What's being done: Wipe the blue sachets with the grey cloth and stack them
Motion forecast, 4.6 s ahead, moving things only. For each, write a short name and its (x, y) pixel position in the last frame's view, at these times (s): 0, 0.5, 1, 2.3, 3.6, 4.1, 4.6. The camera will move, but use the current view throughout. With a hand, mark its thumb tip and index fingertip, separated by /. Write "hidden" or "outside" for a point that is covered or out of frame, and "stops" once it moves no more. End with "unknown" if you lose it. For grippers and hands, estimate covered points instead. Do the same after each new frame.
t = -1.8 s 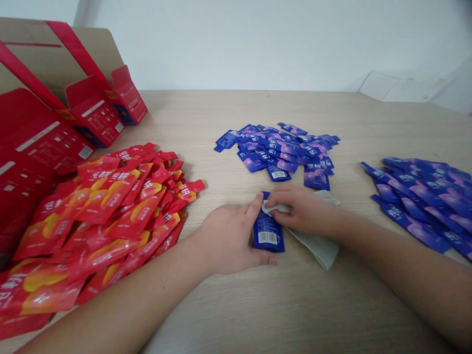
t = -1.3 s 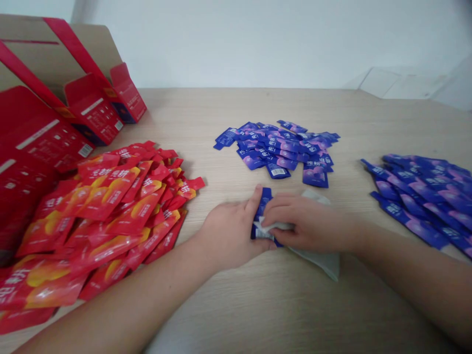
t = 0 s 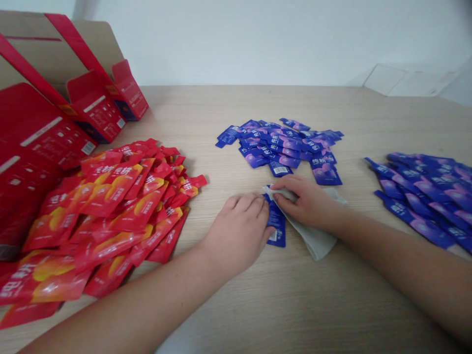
grey cloth: (315, 236) (314, 238) (313, 237) (317, 232) (325, 239) (319, 206) (322, 189)
left hand: (273, 228)/(268, 207) (282, 251)/(277, 218) (297, 300)/(286, 254) (308, 318)/(285, 251) (314, 329)/(286, 250) (313, 328)/(285, 250) (303, 273)/(290, 224)
right hand: (276, 197)/(271, 193) (274, 198)/(268, 194) (273, 196)/(266, 192) (279, 191)/(275, 186) (278, 206)/(273, 203) (290, 211)/(272, 207) (298, 219)/(268, 207)

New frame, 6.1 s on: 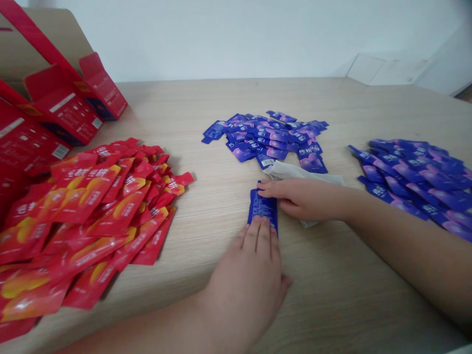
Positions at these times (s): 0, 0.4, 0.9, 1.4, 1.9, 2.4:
grey cloth: (306, 176) (306, 176) (306, 176) (303, 210) (301, 202) (305, 196)
blue sachet: (263, 209) (263, 210) (263, 209) (263, 210) (261, 208) (258, 190)
left hand: (291, 276)/(273, 230) (289, 272)/(274, 230) (274, 250)/(274, 228) (276, 258)/(273, 238) (278, 262)/(272, 235) (244, 213)/(247, 200)
right hand: (279, 203)/(255, 196) (277, 208)/(250, 203) (276, 209)/(250, 203) (283, 190)/(269, 188) (277, 183)/(263, 179) (275, 185)/(263, 177)

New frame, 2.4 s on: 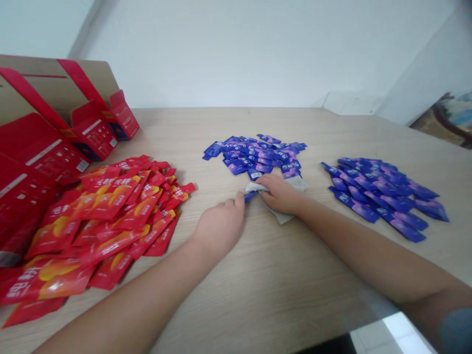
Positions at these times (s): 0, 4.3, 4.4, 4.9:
left hand: (238, 215)/(240, 205) (272, 240)/(257, 252) (270, 236)/(256, 248) (270, 241)/(256, 251)

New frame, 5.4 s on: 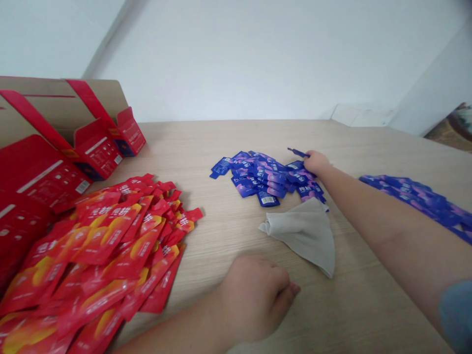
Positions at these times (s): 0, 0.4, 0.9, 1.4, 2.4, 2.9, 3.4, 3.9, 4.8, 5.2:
grey cloth: (306, 233) (306, 233) (306, 233) (306, 233) (306, 233) (306, 233) (313, 223) (308, 250) (326, 304) (330, 311)
blue sachet: (299, 153) (283, 159) (275, 159) hidden hidden hidden hidden hidden hidden hidden
blue sachet: hidden hidden hidden hidden (273, 162) (267, 170) (267, 247) (273, 273) (270, 261) (271, 260)
left hand: (295, 288)/(279, 301) (296, 291)/(279, 303) (296, 292)/(280, 303) (296, 292)/(280, 303) (295, 291)/(279, 302) (279, 264)/(280, 248) (254, 238)/(257, 223) (292, 319)/(278, 250) (282, 311)/(271, 228) (280, 305)/(271, 226)
right hand: (297, 158)/(300, 154) (285, 162)/(287, 159) (274, 166)/(272, 160) (277, 176)/(274, 160) (281, 161)/(276, 160) (278, 166)/(265, 165) (283, 240)/(273, 216) (303, 231)/(290, 221) (284, 273)/(278, 281) (276, 287)/(268, 291)

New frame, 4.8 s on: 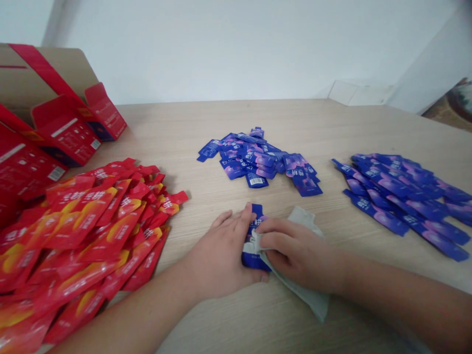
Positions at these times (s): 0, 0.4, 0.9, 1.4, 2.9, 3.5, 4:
grey cloth: (305, 275) (309, 281) (305, 277) (308, 266) (309, 276) (307, 253) (312, 276)
left hand: (266, 284)/(257, 209) (264, 279)/(257, 206) (268, 282)/(259, 210) (271, 279)/(253, 200) (268, 278)/(255, 209) (267, 275)/(252, 208) (267, 274)/(255, 210)
right hand: (267, 250)/(261, 257) (258, 263)/(251, 267) (257, 252)/(256, 254) (261, 235)/(257, 236) (262, 262)/(257, 254) (271, 218)/(264, 214) (270, 256)/(257, 264)

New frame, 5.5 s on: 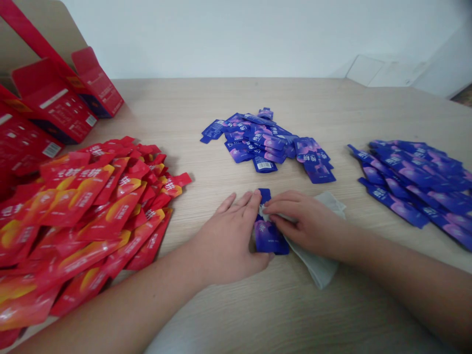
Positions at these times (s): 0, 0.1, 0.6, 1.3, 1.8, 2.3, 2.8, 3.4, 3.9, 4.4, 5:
grey cloth: (319, 258) (319, 258) (322, 260) (324, 264) (318, 251) (324, 261) (320, 254) (315, 236) (316, 265) (314, 249) (317, 230)
left hand: (269, 255)/(263, 196) (269, 254)/(263, 196) (268, 255)/(263, 196) (267, 257)/(264, 197) (262, 252)/(261, 196) (259, 252)/(264, 197) (274, 245)/(254, 191) (277, 250)/(250, 194) (276, 250)/(250, 195) (278, 251)/(251, 194) (287, 280)/(281, 219)
right hand: (273, 220)/(262, 217) (274, 217)/(265, 208) (273, 222)/(266, 226) (273, 240)/(271, 245) (276, 214)/(271, 216) (274, 229)/(269, 234) (276, 218)/(269, 216) (276, 197)/(272, 194) (264, 236)/(256, 239) (277, 220)/(268, 218) (280, 189)/(277, 186)

